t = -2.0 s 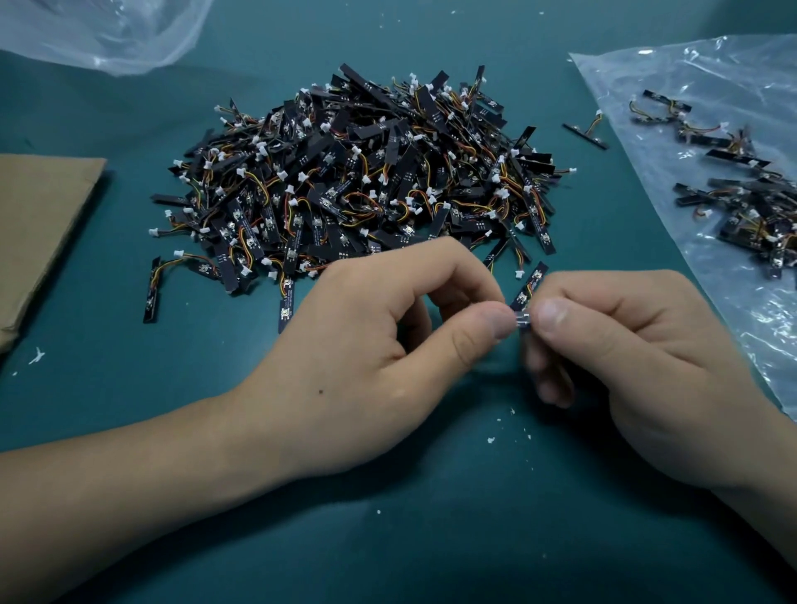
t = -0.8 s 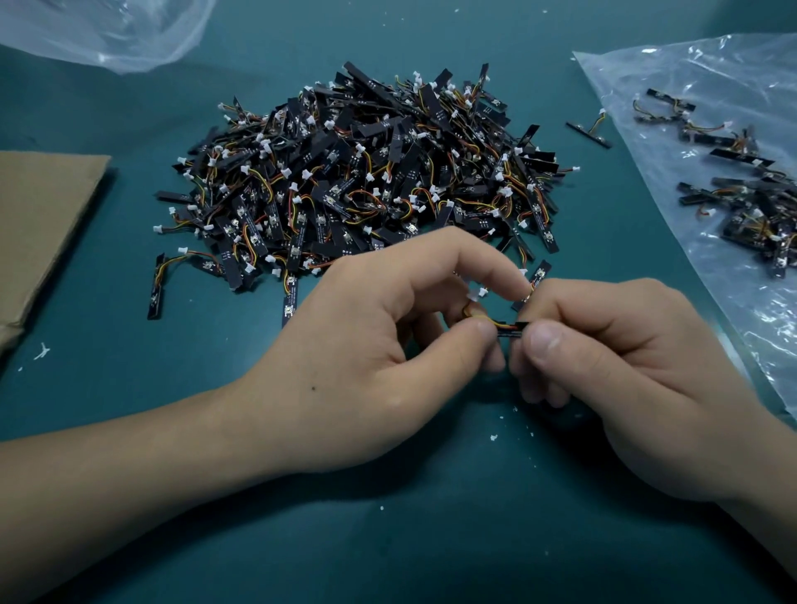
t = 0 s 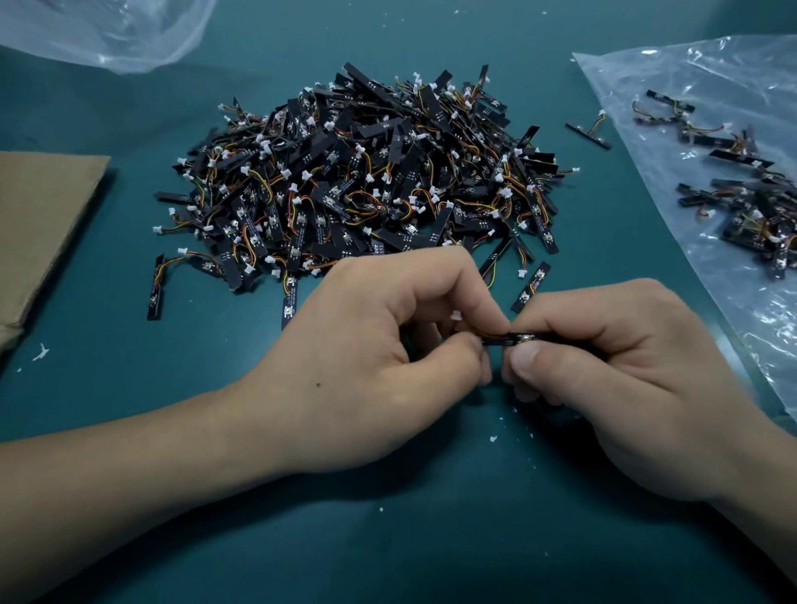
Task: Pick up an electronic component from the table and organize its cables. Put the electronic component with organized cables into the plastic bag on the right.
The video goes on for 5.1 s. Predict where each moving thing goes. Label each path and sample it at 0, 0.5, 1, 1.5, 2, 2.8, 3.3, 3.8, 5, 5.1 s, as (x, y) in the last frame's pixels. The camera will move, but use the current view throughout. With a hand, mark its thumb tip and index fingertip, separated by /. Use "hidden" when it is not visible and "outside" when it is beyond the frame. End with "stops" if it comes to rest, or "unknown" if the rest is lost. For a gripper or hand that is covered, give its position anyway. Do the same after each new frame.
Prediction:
black circuit strip with wires and white plug: (516, 339) (514, 339) (503, 347) (507, 347) (512, 344) (511, 350) (507, 354) (507, 348) (766, 137) (766, 137)
left hand: (472, 341)/(496, 335) (475, 341)/(495, 339) (490, 340)/(503, 338) (496, 327)/(521, 304) (502, 316)/(506, 275) (498, 326)/(527, 267) (485, 337)/(525, 296) (480, 323)/(507, 308) (471, 301)/(503, 290) (470, 302)/(498, 298)
right hand: (518, 343)/(523, 389) (512, 346)/(514, 394) (499, 320)/(511, 387) (508, 293)/(517, 380) (516, 296)/(531, 366) (516, 302)/(530, 377) (513, 301)/(534, 376) (521, 334)/(547, 392) (536, 316)/(522, 273) (549, 304)/(531, 273)

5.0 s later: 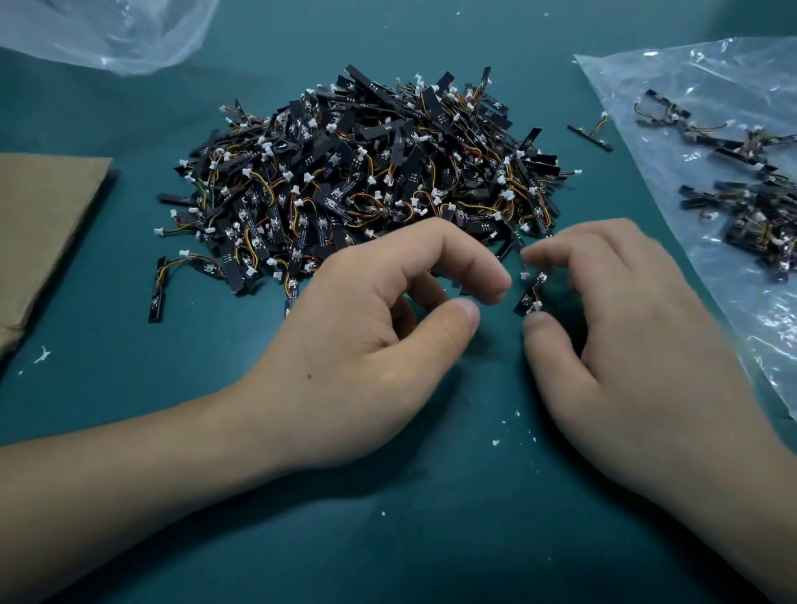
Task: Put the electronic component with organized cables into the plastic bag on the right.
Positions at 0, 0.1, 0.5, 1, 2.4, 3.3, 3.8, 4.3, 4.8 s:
black circuit strip with wires and white plug: (530, 293) (530, 293) (512, 316) (515, 307) (504, 309) (506, 311) (505, 303) (503, 307) (500, 310)
left hand: (473, 304)/(506, 294) (472, 306)/(501, 302) (478, 315)/(506, 319) (486, 307)/(514, 262) (483, 309)/(505, 314) (476, 318)/(516, 311) (482, 306)/(507, 302) (480, 307)/(507, 305) (478, 308)/(510, 309)
right hand: (538, 319)/(524, 276) (551, 307)/(533, 276) (526, 314)/(531, 313) (552, 282)/(552, 286) (514, 304)/(508, 336) (534, 307)/(537, 362) (533, 296)/(512, 332) (524, 303)/(508, 339) (520, 300)/(498, 345)

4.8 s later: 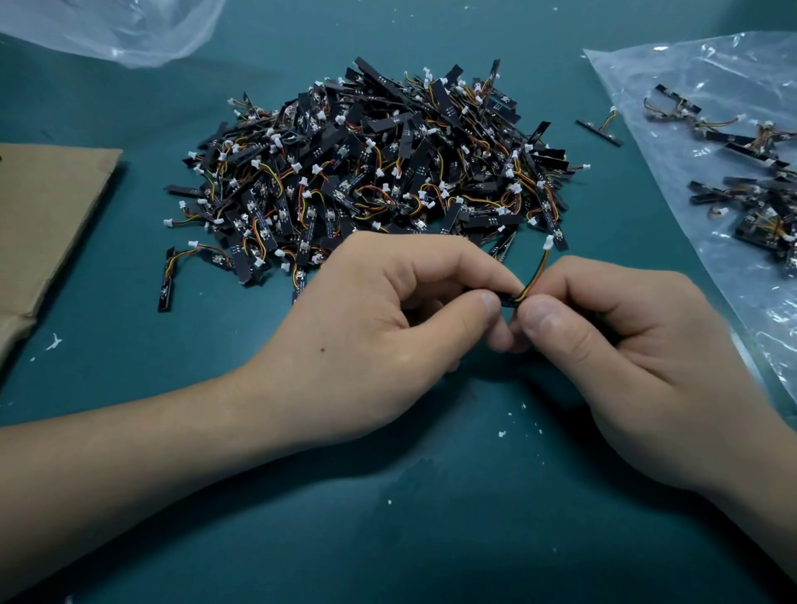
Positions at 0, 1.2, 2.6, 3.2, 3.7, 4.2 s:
black circuit strip with wires and white plug: (509, 300) (511, 318) (514, 324) stops
left hand: (486, 300)/(519, 301) (491, 314)/(518, 304) (493, 315)/(528, 291) (503, 304)/(523, 283) (494, 321)/(536, 293) (494, 320)/(523, 299)
right hand: (530, 291)/(506, 337) (527, 306)/(507, 364) (542, 315)/(527, 363) (543, 305)/(523, 361) (547, 311)/(530, 365) (542, 295)/(526, 360)

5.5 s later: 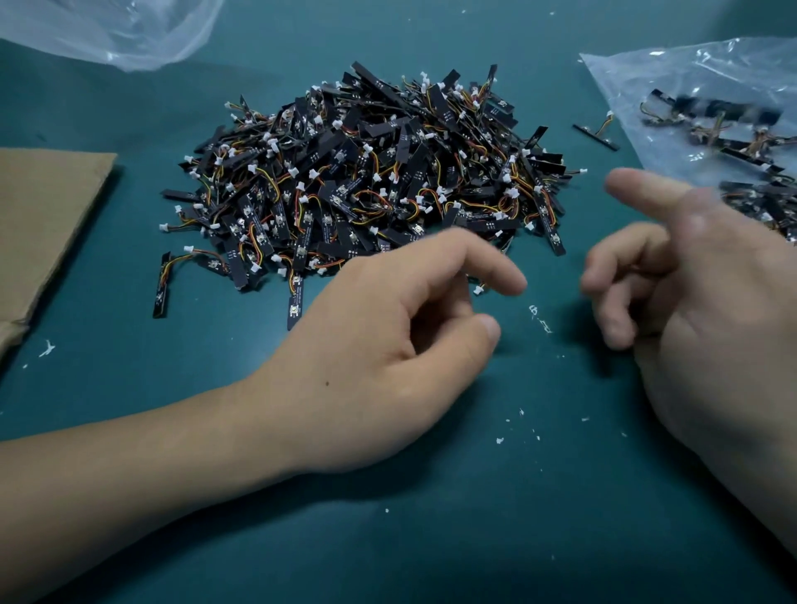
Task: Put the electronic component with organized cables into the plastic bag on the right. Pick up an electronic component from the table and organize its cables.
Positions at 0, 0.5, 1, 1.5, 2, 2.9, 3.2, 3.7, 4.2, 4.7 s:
black circuit strip with wires and white plug: (729, 115) (694, 171) stops
black circuit strip with wires and white plug: hidden hidden (474, 291) (493, 295) (508, 283) (520, 318) (515, 314) (510, 320) (515, 324) (512, 326)
black circuit strip with wires and white plug: hidden hidden (521, 287) (502, 273) (505, 283) stops
black circuit strip with wires and white plug: hidden hidden hidden (519, 271) (522, 255) stops
left hand: (486, 320)/(519, 295) (481, 357)/(511, 344) (441, 285)/(472, 277) (491, 299)/(494, 305) (490, 290)/(501, 294) (501, 310)/(500, 337) (493, 299)/(489, 326) (493, 312)/(489, 334) (495, 315)/(491, 338) (503, 315)/(491, 340)
right hand: (683, 187)/(599, 196) (555, 282)/(538, 274) (515, 311)/(495, 273) (521, 296)/(522, 299) (569, 268)/(545, 217) (546, 315)/(541, 369) (534, 315)/(539, 374) (531, 317)/(535, 377) (530, 322)/(539, 380) (519, 312)/(524, 382)

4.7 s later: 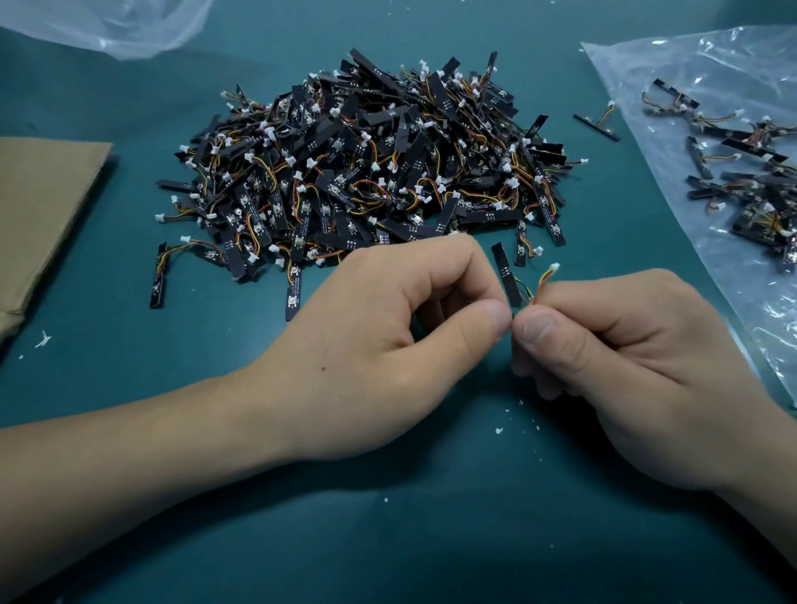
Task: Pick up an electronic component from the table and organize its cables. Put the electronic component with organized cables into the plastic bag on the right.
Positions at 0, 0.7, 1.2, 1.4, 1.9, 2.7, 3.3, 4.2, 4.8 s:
black circuit strip with wires and white plug: (513, 316) (518, 318) (520, 307) (524, 317) (517, 312) (515, 310) (516, 316) (520, 324) (756, 144)
left hand: (505, 305)/(492, 330) (497, 312)/(487, 334) (498, 299)/(496, 319) (502, 303)/(493, 329) (498, 302)/(493, 326) (500, 302)/(495, 326) (504, 301)/(492, 331) (504, 305)/(483, 337) (482, 263)/(511, 245)
right hand: (521, 302)/(526, 373) (532, 307)/(523, 368) (537, 301)/(520, 362) (538, 310)/(529, 373) (531, 300)/(523, 365) (528, 300)/(515, 364) (533, 305)/(527, 370) (534, 319)/(581, 383) (580, 235)/(549, 254)

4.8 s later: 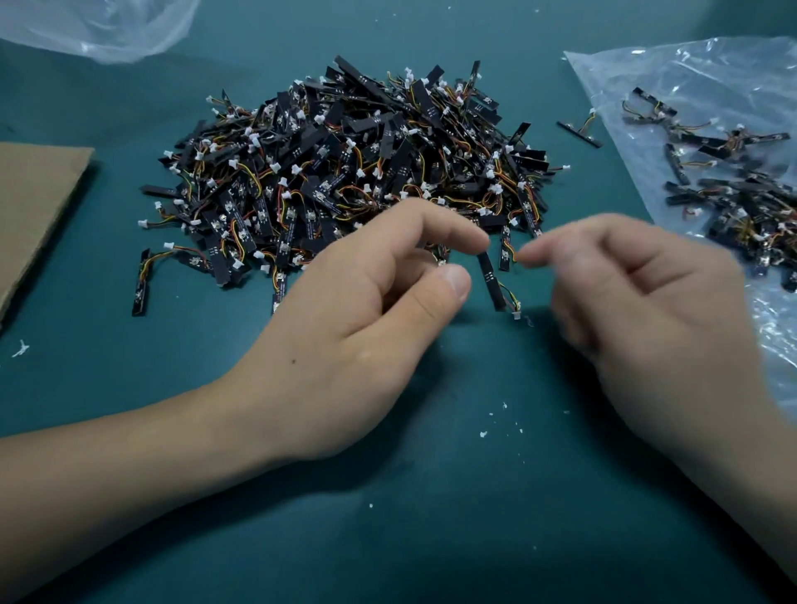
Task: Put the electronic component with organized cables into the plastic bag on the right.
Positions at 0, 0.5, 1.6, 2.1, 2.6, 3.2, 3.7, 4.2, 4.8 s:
black circuit strip with wires and white plug: (491, 280) (492, 271) (466, 272) (480, 282) (503, 290) (502, 319) (506, 324) (504, 338) (505, 334)
left hand: (463, 269)/(492, 251) (460, 282)/(483, 256) (462, 257)/(469, 279) (469, 274)/(477, 286) (462, 298)/(502, 269) (490, 317)/(492, 358) (479, 321)/(490, 360) (479, 328)/(481, 376) (479, 324)/(484, 366)
right hand: (558, 241)/(530, 260) (507, 293)/(531, 306) (497, 304)/(510, 318) (553, 269)/(537, 303) (543, 267)/(534, 323) (521, 304)/(532, 361) (520, 326)/(518, 378) (523, 334)/(537, 387) (521, 331)/(517, 386)

